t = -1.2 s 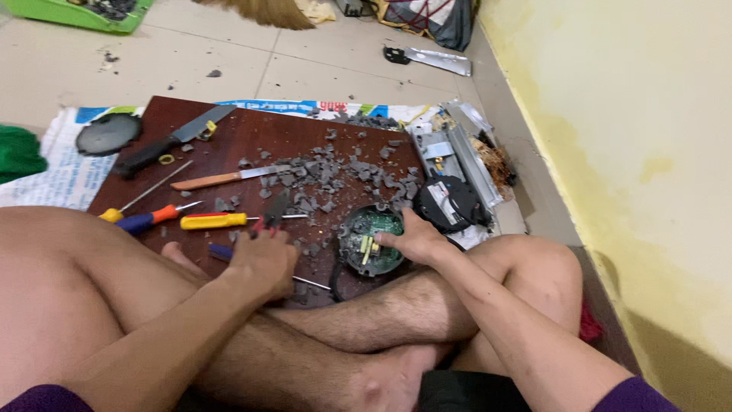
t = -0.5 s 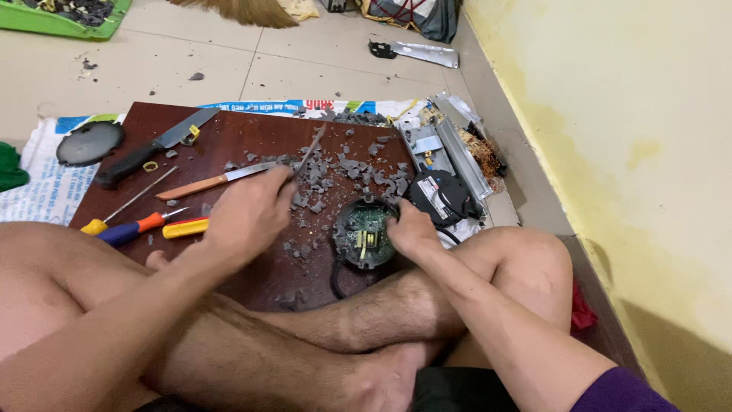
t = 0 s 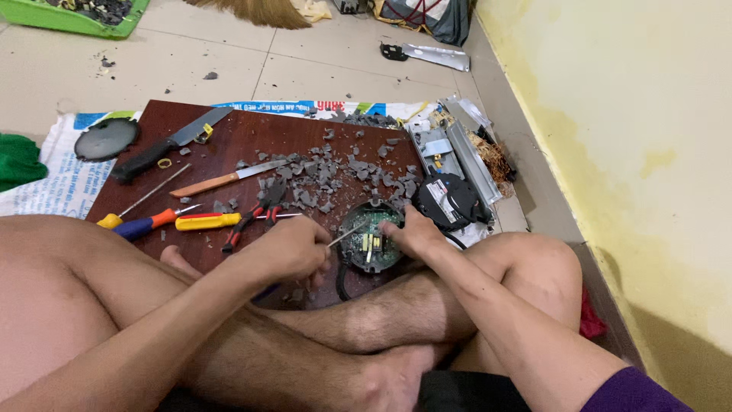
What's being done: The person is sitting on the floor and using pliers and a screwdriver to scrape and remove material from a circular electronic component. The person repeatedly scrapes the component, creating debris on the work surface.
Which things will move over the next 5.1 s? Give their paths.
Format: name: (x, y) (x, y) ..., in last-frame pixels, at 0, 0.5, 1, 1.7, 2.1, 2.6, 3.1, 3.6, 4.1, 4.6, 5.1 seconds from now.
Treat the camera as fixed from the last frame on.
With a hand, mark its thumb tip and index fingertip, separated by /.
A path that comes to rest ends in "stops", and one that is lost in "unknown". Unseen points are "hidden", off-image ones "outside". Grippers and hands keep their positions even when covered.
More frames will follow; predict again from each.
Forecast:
blue-handled screwdriver: (325, 247) (328, 239) (335, 261) (333, 267) (341, 265) (351, 266) (340, 256) (335, 273) (329, 271) (339, 270) (350, 262)
left hand: (331, 259)/(334, 260) (327, 248)/(318, 252) (324, 261)/(322, 265) (323, 288)/(322, 280) (337, 287)/(343, 293) (337, 292)/(343, 289) (328, 287)/(326, 285) (331, 286)/(334, 286) (316, 290)/(327, 286) (331, 296)/(334, 277) (339, 293)/(338, 290)
right hand: (384, 218)/(408, 207) (387, 206)/(390, 205) (381, 208)/(385, 213) (388, 201)/(390, 203) (387, 202)/(393, 219) (385, 207)/(390, 224) (382, 211)/(384, 211) (378, 211)/(382, 208) (372, 209)/(380, 219) (380, 205)/(386, 220) (381, 207)/(386, 207)

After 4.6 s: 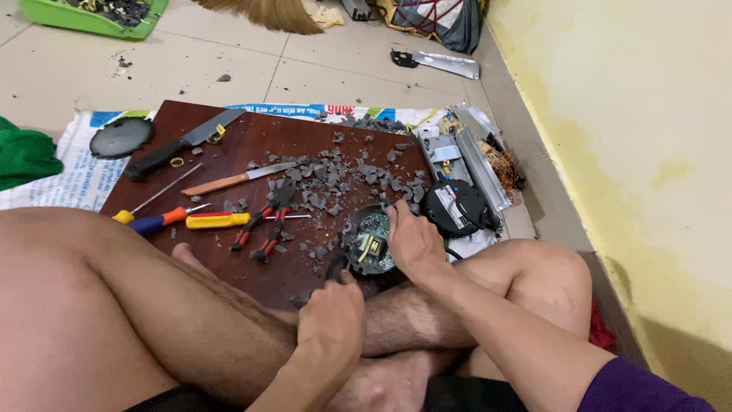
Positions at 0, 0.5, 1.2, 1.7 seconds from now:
left hand: (338, 297)/(342, 279) (347, 295)/(345, 292) (326, 278)/(322, 279) (341, 281)/(339, 284)
right hand: (391, 208)/(396, 223) (391, 210)/(395, 210) (380, 213)/(383, 222) (384, 208)/(383, 208)

